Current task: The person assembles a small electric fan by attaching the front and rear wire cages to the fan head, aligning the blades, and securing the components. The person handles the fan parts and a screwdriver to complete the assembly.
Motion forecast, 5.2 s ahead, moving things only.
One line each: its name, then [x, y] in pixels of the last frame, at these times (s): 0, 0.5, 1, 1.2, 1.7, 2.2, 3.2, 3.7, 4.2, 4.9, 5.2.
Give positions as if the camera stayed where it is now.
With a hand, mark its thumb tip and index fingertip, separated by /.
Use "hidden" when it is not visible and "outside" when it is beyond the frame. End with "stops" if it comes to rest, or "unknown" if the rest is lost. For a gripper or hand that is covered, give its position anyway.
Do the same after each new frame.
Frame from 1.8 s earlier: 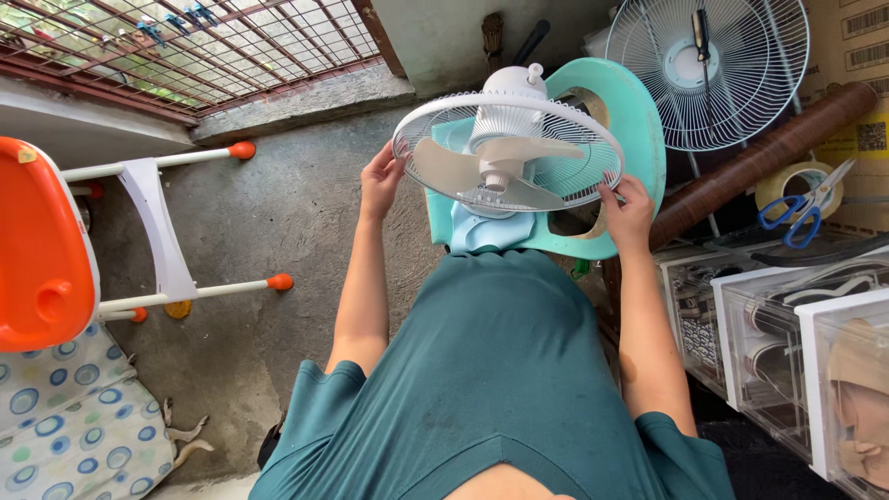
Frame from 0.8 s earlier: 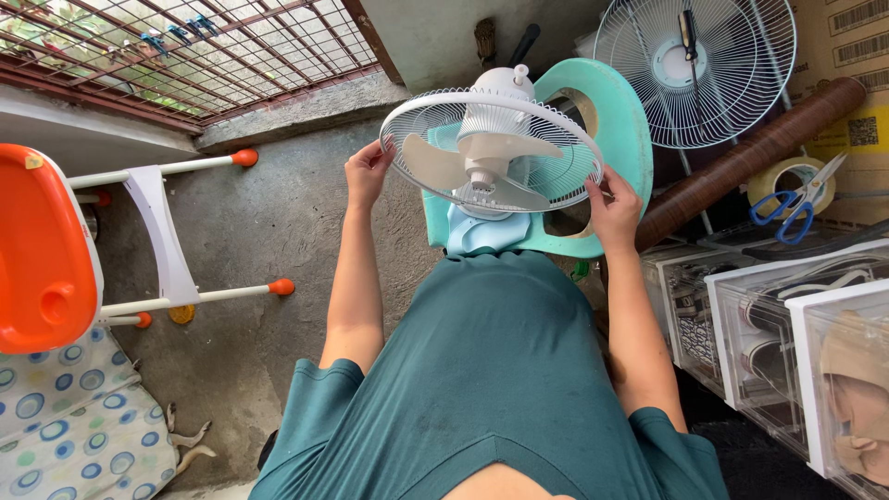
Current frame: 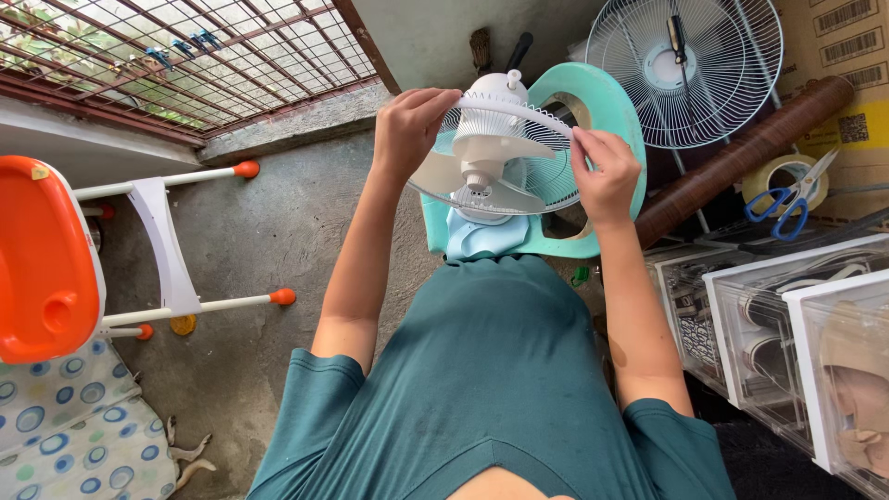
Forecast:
white plastic fan guard ring: [489, 157] [489, 157] [494, 154] [498, 156] [502, 157] [506, 166] [503, 158] [504, 169] [504, 164] [512, 160] [513, 158]
left hand: [450, 106]/[456, 95] [453, 109]/[458, 91] [475, 104]/[484, 90] [483, 104]/[490, 90] [491, 105]/[507, 94] [429, 123]/[441, 92] [450, 108]/[464, 86] [430, 130]/[429, 102] [426, 126]/[427, 105] [422, 130]/[417, 108] [422, 123]/[423, 106]
right hand: [573, 142]/[577, 127] [572, 148]/[580, 132] [595, 186]/[601, 164] [596, 185]/[603, 175] [598, 187]/[606, 177] [600, 189]/[613, 175] [596, 157]/[608, 143] [590, 169]/[606, 152] [595, 170]/[609, 152] [604, 171]/[620, 152] [604, 166]/[619, 148]

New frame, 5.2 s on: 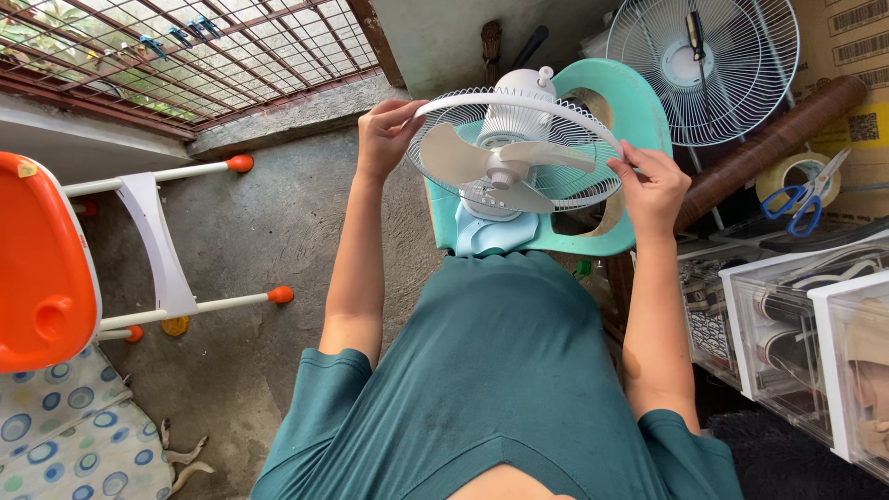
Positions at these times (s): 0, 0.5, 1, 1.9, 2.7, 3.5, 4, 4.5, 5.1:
white plastic fan guard ring: [517, 150] [515, 150] [509, 158] [510, 154] [514, 152] [516, 175] [515, 155] stops
left hand: [425, 115]/[425, 98] [425, 121]/[421, 98] [414, 126]/[414, 111] [410, 131]/[409, 112] [410, 148]/[403, 126] [406, 154]/[401, 131] [405, 132]/[403, 115] [404, 130]/[402, 112] [415, 153]/[408, 131]
right hand: [609, 158]/[625, 140] [610, 157]/[624, 140] [609, 155]/[622, 141] [604, 161]/[617, 140] [607, 171]/[628, 135] [622, 178]/[635, 156] [609, 160]/[626, 130] [598, 161]/[617, 130] [592, 174]/[615, 137]

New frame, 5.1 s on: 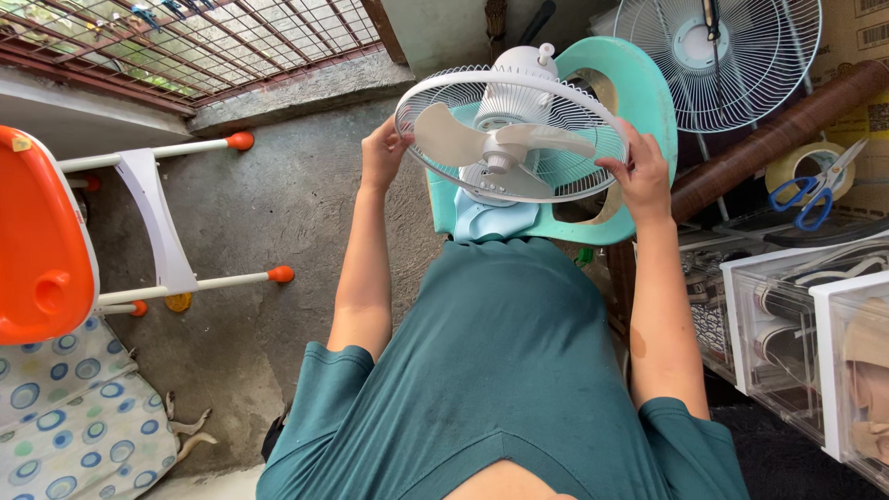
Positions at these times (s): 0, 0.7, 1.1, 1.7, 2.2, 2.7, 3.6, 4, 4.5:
white plastic fan guard ring: [513, 136] [516, 145] [519, 146] [522, 149] [517, 152] [512, 139] [513, 97] [516, 97] [493, 143]
round wire front fan grille: [714, 42] [714, 42] [714, 42] [714, 42] [714, 42] [714, 42] [714, 42] [710, 1] [678, 36]
left hand: [413, 136]/[405, 112] [457, 187]/[453, 171] [471, 190]/[472, 179] [470, 189]/[468, 178] [429, 174]/[408, 154] [515, 109]/[526, 66] [509, 76]/[522, 59] [515, 78]/[527, 50] [497, 134]/[508, 92]
right hand: [595, 161]/[620, 123] [598, 193]/[611, 168] [601, 201]/[604, 181] [611, 207]/[613, 186] [631, 190]/[632, 167] [680, 100]/[682, 82] [685, 64]/[692, 54] [665, 140]/[678, 111] [663, 139]/[669, 113]

